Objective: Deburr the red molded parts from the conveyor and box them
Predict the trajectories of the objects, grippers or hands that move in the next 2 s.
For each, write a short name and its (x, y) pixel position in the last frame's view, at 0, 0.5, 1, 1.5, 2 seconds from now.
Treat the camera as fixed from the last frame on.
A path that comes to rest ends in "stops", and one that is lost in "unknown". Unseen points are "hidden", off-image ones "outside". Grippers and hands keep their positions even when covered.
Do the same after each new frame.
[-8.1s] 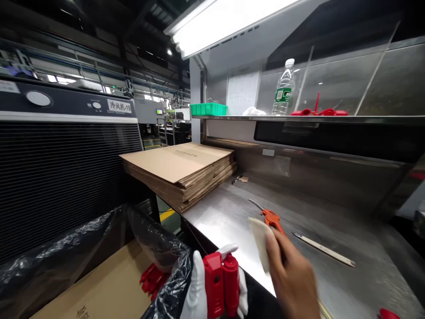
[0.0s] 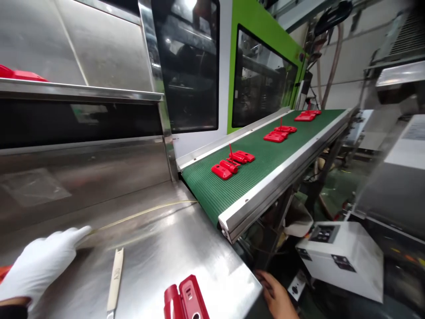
cream-handled deburring knife: (116, 280) (116, 280) (116, 280) (116, 280) (123, 297)
red molded part: (186, 301) (186, 301) (171, 310) outside hidden

